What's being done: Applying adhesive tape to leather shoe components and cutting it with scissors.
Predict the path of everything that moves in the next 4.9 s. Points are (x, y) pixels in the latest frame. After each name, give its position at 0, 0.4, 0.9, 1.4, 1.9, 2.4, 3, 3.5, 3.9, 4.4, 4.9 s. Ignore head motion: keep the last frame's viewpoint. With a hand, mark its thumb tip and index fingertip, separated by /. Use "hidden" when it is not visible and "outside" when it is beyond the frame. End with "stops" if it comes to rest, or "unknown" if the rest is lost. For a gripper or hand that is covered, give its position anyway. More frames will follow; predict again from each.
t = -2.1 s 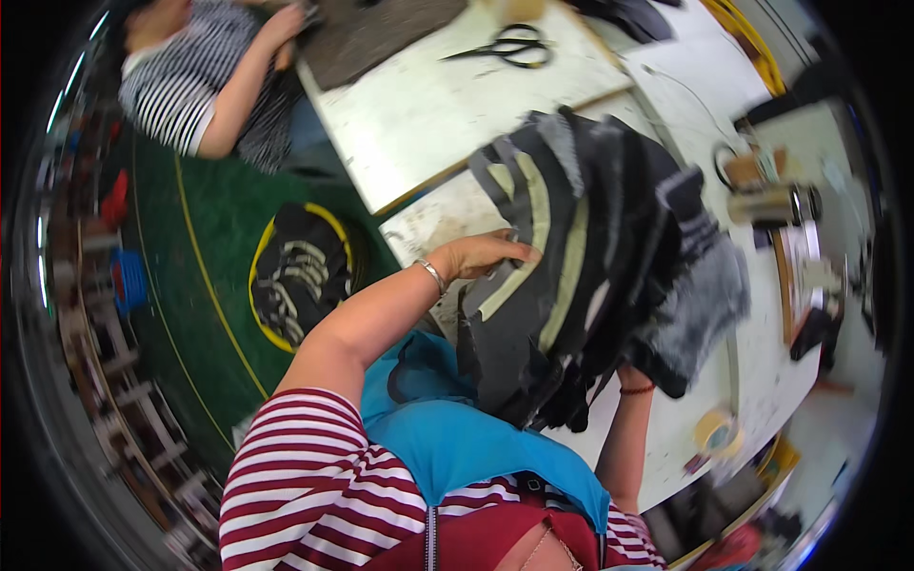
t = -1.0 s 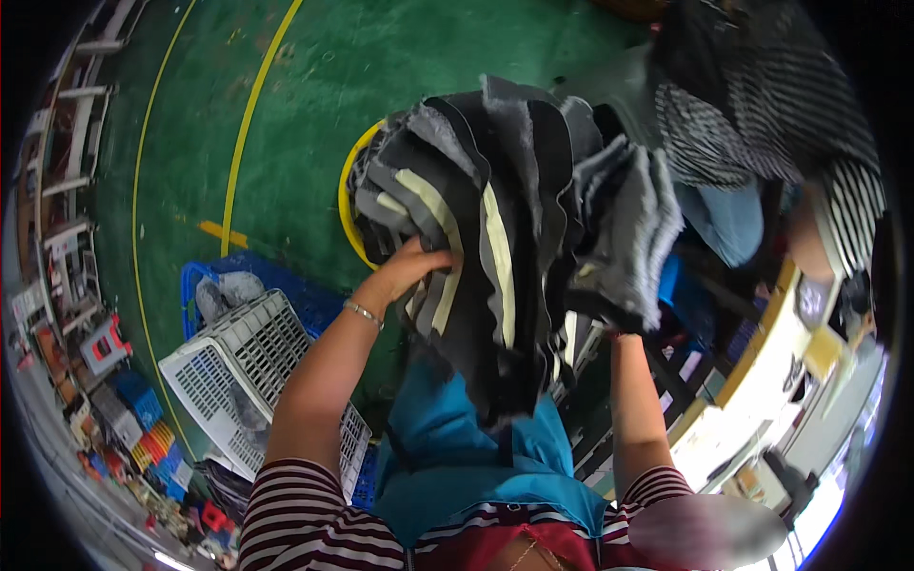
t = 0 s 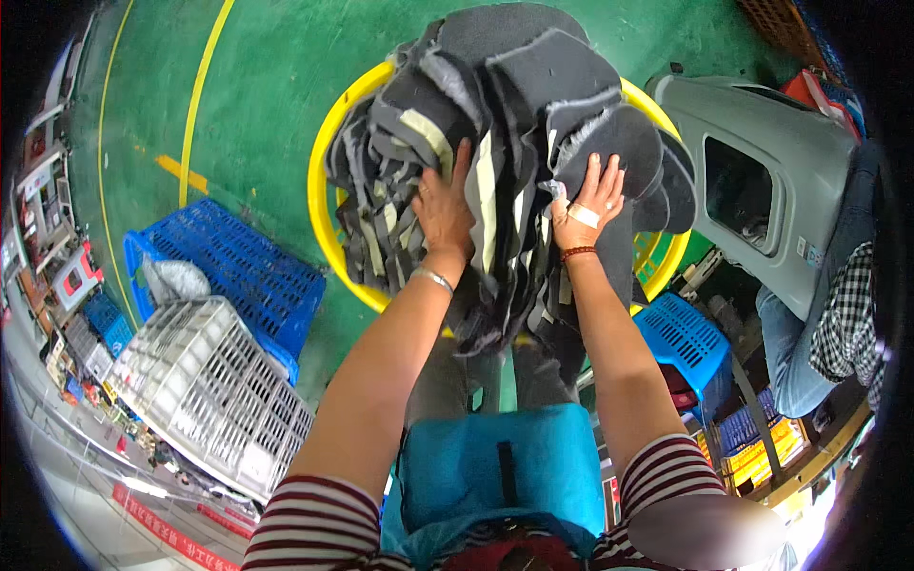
stack of dark shoe pieces with tape strips: (528, 171) (528, 182) (509, 197) (469, 201) (498, 198) (492, 201) (505, 185) (499, 189) (439, 264) stops
left hand: (454, 201)/(457, 146) (484, 223)/(435, 158) (466, 209)/(396, 143) (345, 181)/(281, 153) (464, 180)/(446, 135) (441, 185)/(419, 130) (532, 232)/(526, 181) (516, 243)/(500, 182) (306, 483)/(262, 465) (290, 417)/(294, 410) (292, 425)/(317, 411)
right hand: (556, 185)/(592, 154) (595, 214)/(630, 177) (473, 229)/(538, 170) (462, 150)/(476, 84) (474, 159)/(479, 114) (464, 141)/(476, 94) (557, 184)/(599, 156) (591, 169)/(614, 136) (545, 264)/(548, 238) (334, 395)/(336, 369) (190, 449)/(185, 444)

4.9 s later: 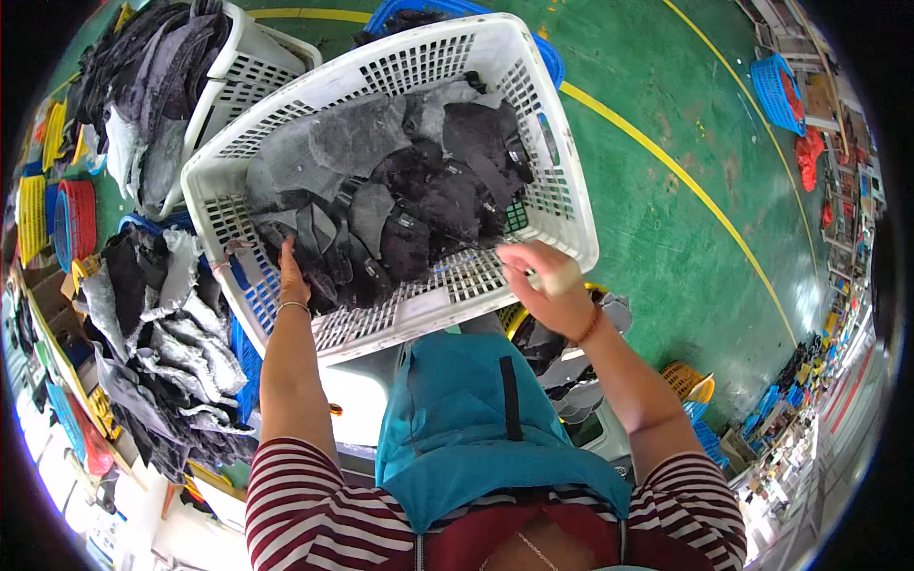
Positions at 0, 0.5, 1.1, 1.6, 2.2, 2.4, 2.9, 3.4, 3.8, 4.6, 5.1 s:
stack of gray fur-lined shoe pieces: (357, 214) (360, 232) (350, 231) (309, 244) (265, 223) (319, 195) (425, 170) (397, 187) (329, 230) (286, 259) (373, 184)
left hand: (293, 236)/(293, 244) (313, 237)/(309, 245) (349, 236)/(334, 239) (284, 303)/(291, 284) (297, 362)/(286, 316) (341, 286)/(342, 265) (417, 215)/(409, 212) (346, 242)/(358, 225) (305, 304)/(318, 265) (311, 314)/(304, 278) (356, 253)/(341, 241)
right hand: (511, 271)/(504, 254) (389, 209)/(419, 189) (363, 240)/(383, 227) (308, 279)/(322, 238) (318, 299)/(287, 218) (378, 237)/(366, 177) (498, 158)/(531, 135) (515, 171)/(532, 153) (501, 193)/(499, 173) (408, 194)/(413, 153) (432, 208)/(438, 179)

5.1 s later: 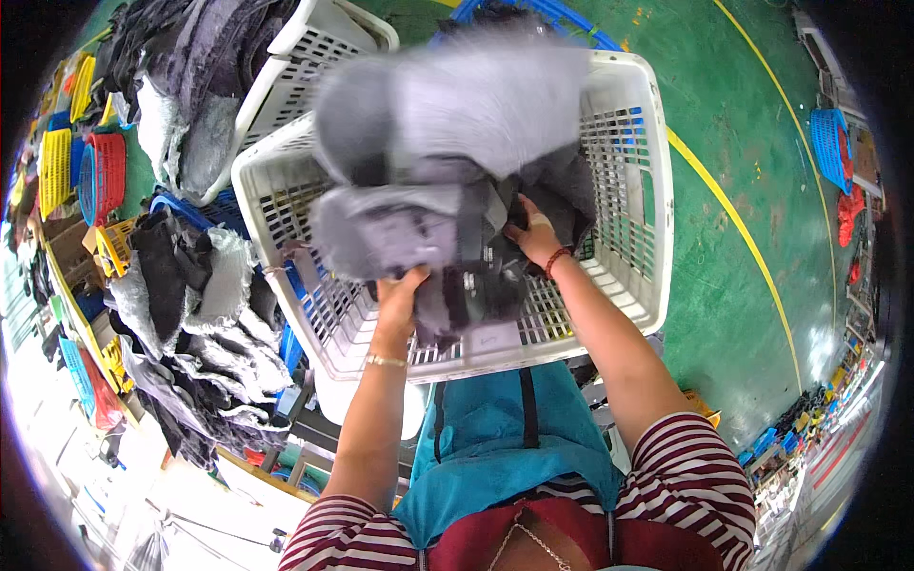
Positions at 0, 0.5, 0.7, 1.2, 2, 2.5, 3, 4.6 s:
stack of gray fur-lined shoe pieces: (450, 193) (466, 196) (462, 202) (456, 199) (454, 200) (482, 190) (537, 205) (302, 536)
left hand: (426, 269)/(408, 248) (444, 254)/(429, 242) (445, 252)/(438, 244) (439, 251)/(421, 236) (440, 262)/(437, 249) (481, 262)/(478, 245) (543, 301)/(531, 259) (320, 539)/(316, 521)
right hand: (505, 225)/(515, 194) (533, 197)/(565, 191) (523, 198)/(547, 193) (512, 199)/(529, 187) (504, 201)/(506, 207) (552, 175)/(543, 190) (636, 176)/(622, 183) (286, 548)/(285, 532)

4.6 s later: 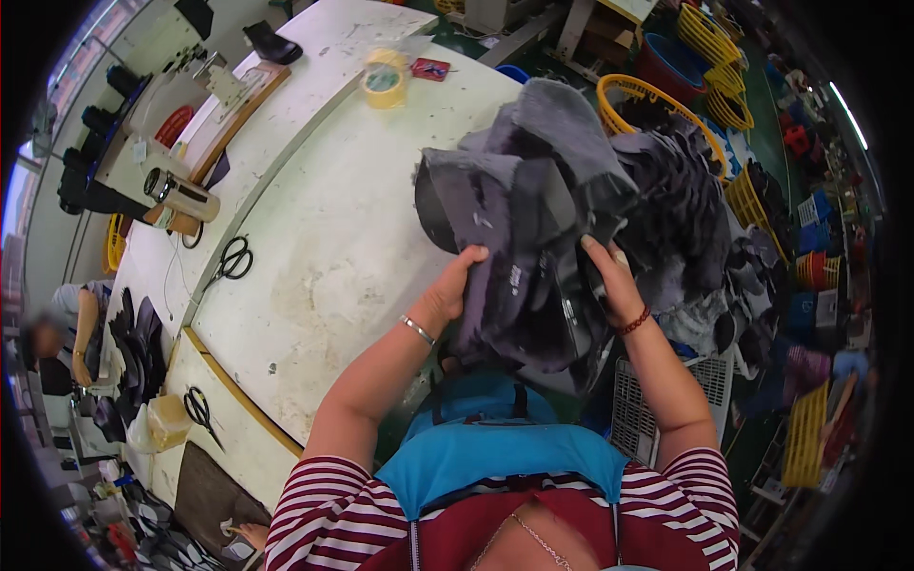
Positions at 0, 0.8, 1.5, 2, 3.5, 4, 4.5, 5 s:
stack of gray fur-lined shoe pieces: (528, 236) (336, 157) (307, 157) (322, 149) (313, 158) stops
black boot-shaped leather piece: hidden hidden (312, 148) (312, 148) (312, 148) (298, 153) (393, 209) (439, 232)
left hand: (488, 250)/(507, 254) (315, 211)/(337, 197) (335, 252)/(332, 237) (310, 215)/(292, 169) (324, 203)/(305, 156) (317, 200)/(298, 162) (397, 262)/(388, 229) (426, 282)/(432, 252)
right hand: (587, 236)/(573, 232) (329, 182)/(322, 152) (306, 111)/(309, 130) (419, 170)/(412, 181) (499, 268)/(507, 250) (517, 265)/(519, 262) (527, 253)/(522, 253) (483, 153)/(486, 143)

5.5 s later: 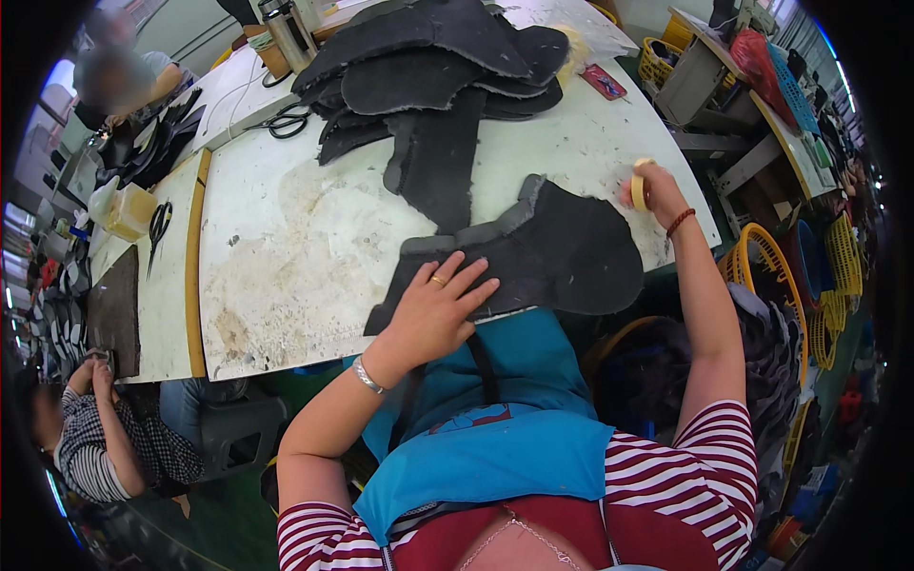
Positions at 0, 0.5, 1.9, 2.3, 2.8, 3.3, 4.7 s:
black boot-shaped leather piece: (521, 257) (451, 268) (451, 268) (451, 268) (453, 277) (465, 283) (454, 288)
roll of cream adhesive tape: (641, 186) (609, 211) (573, 242) (578, 250) (533, 231) (471, 243) (482, 241)
left hand: (464, 323)/(495, 282) (533, 283)/(544, 246) (539, 270)/(537, 266) (501, 293)/(501, 295) (434, 297)/(432, 270) (452, 327)/(449, 290) (447, 325)/(443, 295)
right hand: (632, 172)/(629, 177) (657, 175)/(601, 163) (626, 222)/(568, 179) (530, 249)/(515, 232) (489, 247)/(496, 247) (430, 265)/(435, 265) (439, 262)/(458, 260)

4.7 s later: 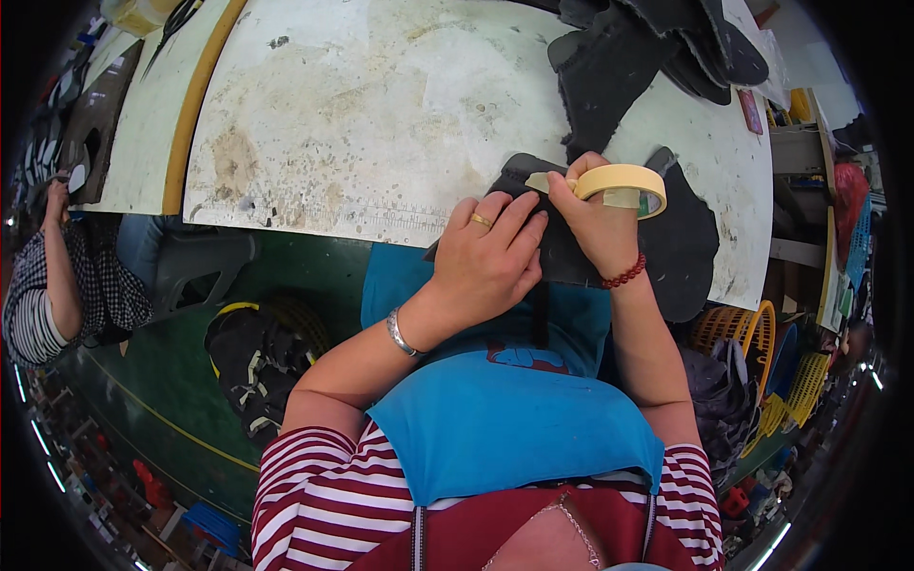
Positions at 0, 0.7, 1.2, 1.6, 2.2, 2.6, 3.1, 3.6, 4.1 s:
black boot-shaped leather piece: (593, 236) (593, 236) (593, 236) (593, 236) (595, 230) (568, 233) (566, 235) (573, 239) (559, 227)
roll of cream adhesive tape: (620, 190) (618, 188) (616, 195) (633, 195) (642, 223) (606, 242) (668, 261) (648, 247) (659, 256)
left hand: (524, 251)/(540, 218) (525, 250)/(542, 218) (525, 250)/(540, 209) (526, 245)/(540, 211) (519, 235)/(541, 191) (526, 240)/(549, 199) (527, 243)/(554, 201) (545, 249)/(572, 209) (568, 272)/(585, 225)
right hand: (550, 177)/(570, 186) (545, 182)/(569, 191) (543, 185)/(567, 195) (615, 155)/(602, 135) (594, 199)/(606, 202) (559, 204)/(569, 172) (618, 235)/(634, 223) (607, 223)/(617, 222) (598, 229)/(621, 192)

